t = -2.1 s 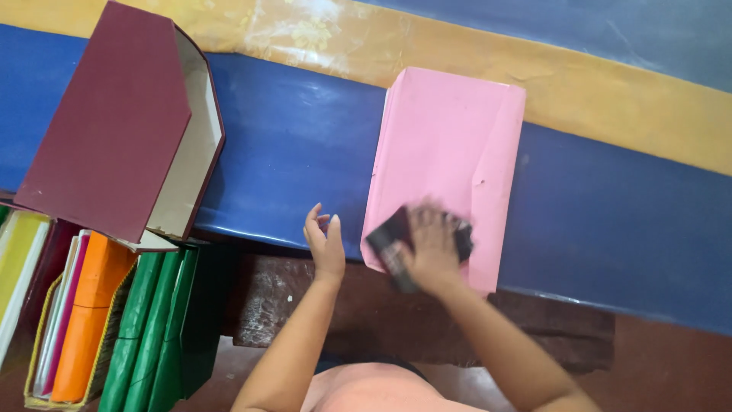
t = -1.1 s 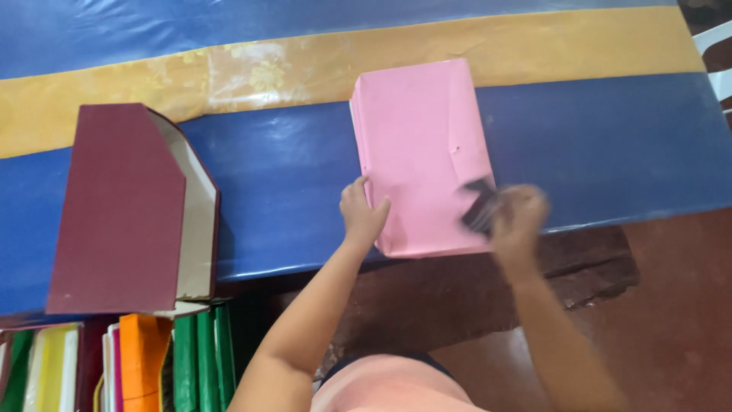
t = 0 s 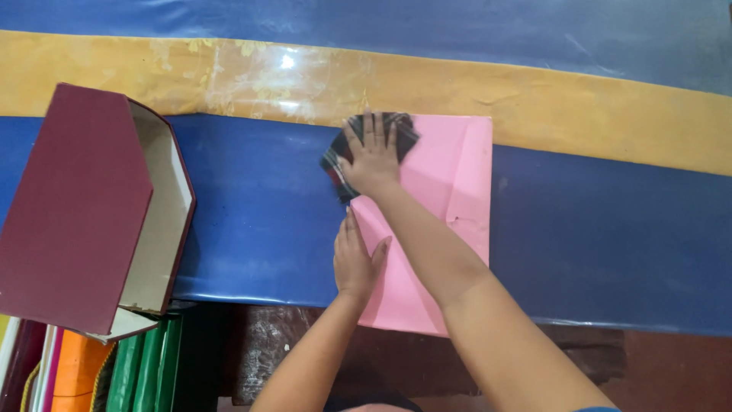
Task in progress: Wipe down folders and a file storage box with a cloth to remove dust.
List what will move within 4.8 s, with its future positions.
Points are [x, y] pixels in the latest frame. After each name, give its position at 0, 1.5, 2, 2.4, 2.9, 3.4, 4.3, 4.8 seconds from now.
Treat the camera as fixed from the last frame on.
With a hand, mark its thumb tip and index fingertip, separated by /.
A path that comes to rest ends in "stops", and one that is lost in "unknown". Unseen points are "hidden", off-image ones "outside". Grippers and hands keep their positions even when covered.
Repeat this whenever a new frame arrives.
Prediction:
dark plaid cloth: [366, 149] [428, 98] [460, 169] [463, 276] [384, 300] [402, 314] [499, 246] [502, 240]
left hand: [390, 242]/[348, 210] [394, 244]/[354, 212] [391, 242]/[349, 211] [375, 244]/[351, 213] [334, 287]/[334, 266] [309, 302]/[312, 278] [376, 238]/[362, 217] [382, 227]/[371, 217]
right hand: [340, 162]/[345, 123] [435, 108]/[436, 99] [459, 173]/[482, 148] [458, 280]/[488, 250] [358, 314]/[360, 281] [391, 317]/[390, 305] [505, 267]/[510, 256] [505, 229]/[502, 227]

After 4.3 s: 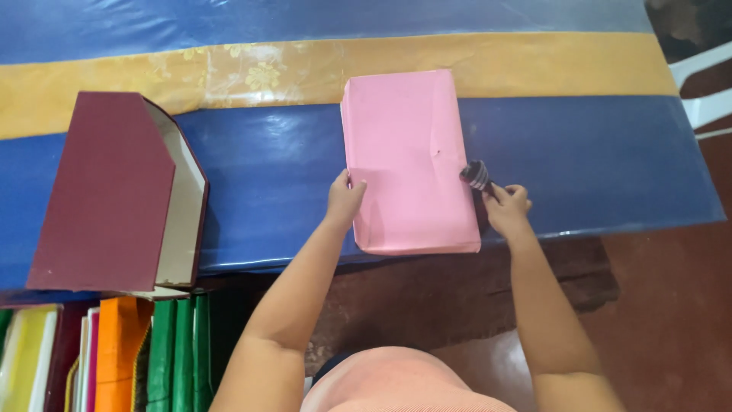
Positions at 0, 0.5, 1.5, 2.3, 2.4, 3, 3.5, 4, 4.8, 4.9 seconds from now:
dark plaid cloth: [477, 179] [479, 174] hidden hidden hidden hidden [422, 192] [422, 186] [422, 173] [424, 195]
pink envelope folder without cord: [409, 162] [409, 163] [391, 197] [327, 189] [315, 185] [352, 241] [327, 193] [328, 170] [346, 190] [343, 195]
left hand: [367, 183]/[352, 172] [371, 177]/[360, 174] [341, 201]/[329, 198] [289, 229]/[286, 215] [277, 230]/[275, 216] [303, 267]/[303, 251] [289, 234]/[285, 220] [286, 217]/[288, 202] [302, 234]/[299, 213] [302, 237]/[298, 215]
right hand: [485, 195]/[488, 185] [479, 163]/[477, 164] [434, 198]/[437, 185] [398, 215]/[390, 202] [394, 220]/[384, 207] [405, 172]/[377, 176] [457, 176]/[412, 191] [411, 182]/[382, 172] [426, 173]/[418, 178] [424, 199]/[421, 180]

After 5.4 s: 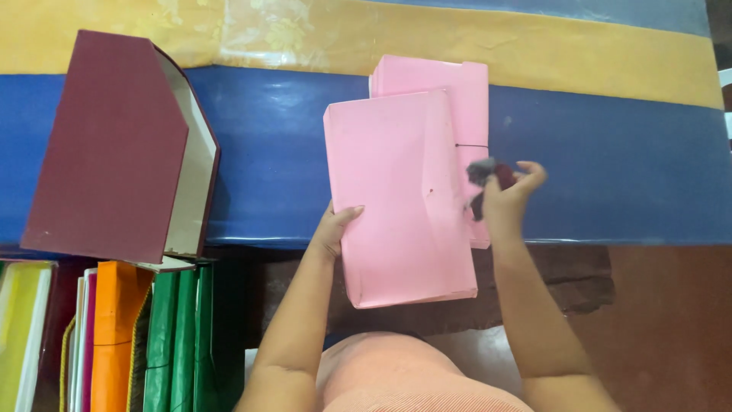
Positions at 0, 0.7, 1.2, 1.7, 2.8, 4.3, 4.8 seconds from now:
dark plaid cloth: [486, 181] [430, 121] [306, 167] [376, 199] [415, 295] [408, 303] [477, 242]
left hand: [358, 213]/[348, 193] [362, 212]/[342, 193] [358, 215]/[337, 196] [344, 223]/[358, 225] [352, 258]/[363, 260] [370, 248]/[362, 230] [352, 244]/[343, 215]
right hand: [489, 184]/[522, 165] [437, 136]/[446, 109] [315, 170]/[298, 147] [386, 212]/[379, 191] [413, 304]/[413, 293] [441, 293]/[428, 285] [503, 221]/[484, 219]

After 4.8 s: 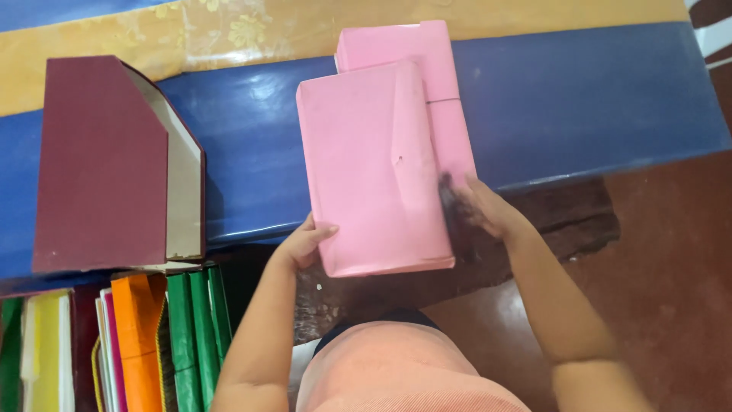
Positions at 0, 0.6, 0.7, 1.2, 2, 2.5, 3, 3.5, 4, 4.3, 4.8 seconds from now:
dark plaid cloth: [453, 206] [368, 130] [346, 135] [335, 169] [339, 221] [345, 230] [412, 117] [390, 218] [389, 81] [422, 90] [411, 180]
pink envelope folder without cord: [373, 169] [375, 182] [374, 182] [380, 180] [379, 185] [375, 194] [373, 192] [375, 189] [370, 190] [375, 186] [347, 192]
left hand: [334, 230]/[322, 204] [335, 218]/[317, 204] [326, 210]/[314, 202] [290, 208]/[322, 202] [268, 212]/[310, 219] [321, 206]/[336, 217] [325, 207]/[322, 209] [324, 208]/[317, 209] [332, 205]/[323, 209] [358, 244]/[341, 228] [332, 250]/[312, 221]
right hand: [473, 180]/[457, 182] [371, 171]/[362, 136] [368, 172]/[348, 138] [306, 207]/[310, 195] [305, 270]/[312, 242] [357, 275]/[346, 238] [420, 153]/[428, 114] [406, 253]/[389, 221] [383, 115]/[387, 82] [412, 130]/[426, 100] [405, 210]/[413, 187]

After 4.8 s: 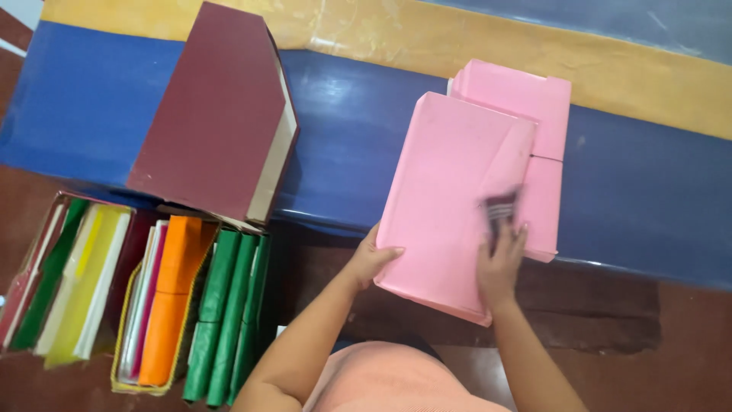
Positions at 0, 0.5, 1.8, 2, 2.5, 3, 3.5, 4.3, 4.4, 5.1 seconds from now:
dark plaid cloth: [501, 214] hidden hidden hidden [302, 159] [269, 156] [308, 182] [333, 146] [326, 182] [391, 110]
pink envelope folder without cord: [455, 206] [375, 200] [265, 124] [261, 124] [266, 126] [243, 109] [243, 109] [285, 118] [284, 119] [251, 84]
left hand: [404, 253]/[390, 219] [327, 243]/[321, 214] [165, 148]/[127, 120] [184, 152]/[143, 125] [192, 155]/[147, 128] [192, 152]/[147, 128] [273, 169]/[258, 123] [288, 174]/[297, 150] [288, 169]/[298, 146] [258, 144]/[248, 99]
right hand: [483, 240]/[501, 221] [426, 249]/[434, 242] [298, 170]/[315, 151] [281, 173]/[300, 155] [268, 180]/[295, 166] [266, 182]/[261, 158] [300, 191]/[292, 184] [330, 157]/[318, 148] [319, 192]/[310, 186] [348, 122]/[350, 104]

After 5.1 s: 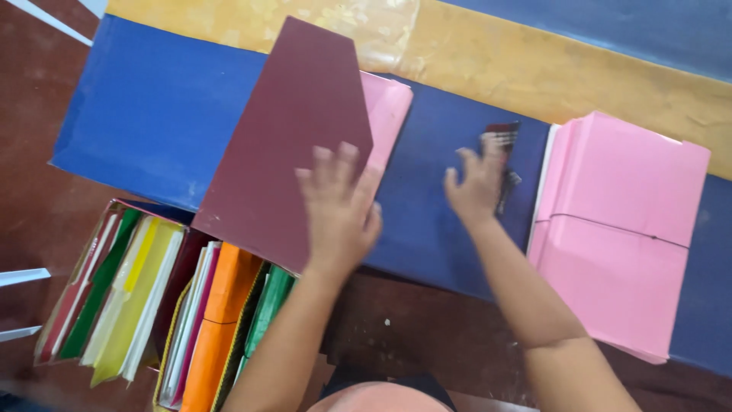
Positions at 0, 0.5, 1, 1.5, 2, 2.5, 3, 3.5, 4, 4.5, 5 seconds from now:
dark plaid cloth: [501, 160] [494, 165] [494, 165] [494, 165] [503, 156] [455, 249] [683, 275] [552, 232] [654, 288] [666, 289] [647, 333]
pink envelope folder without cord: [381, 143] [376, 150] [371, 141] [377, 138] [366, 171] stops
pink envelope folder with black cord: [623, 236] [623, 236] [623, 236] [623, 236] [623, 236] [623, 236] [623, 236] [623, 236] [623, 236] [615, 234] [600, 269]
left hand: [373, 207]/[378, 164] [291, 160]/[236, 132] [288, 151]/[230, 124] [289, 150]/[231, 124] [288, 160]/[239, 128] [333, 194]/[309, 164] [510, 282]/[507, 261] [526, 277]/[520, 257] [536, 282]/[525, 262] [552, 285]/[535, 263] [539, 330]/[519, 291]
right hand: [453, 170]/[460, 152] [369, 161]/[378, 163] [352, 160]/[373, 145] [388, 146]/[366, 152] [433, 153]/[469, 133] [451, 275]/[461, 253] [655, 300]/[692, 282] [537, 269]/[553, 237] [667, 320]/[679, 303] [650, 303]/[684, 290] [662, 332]/[667, 323]

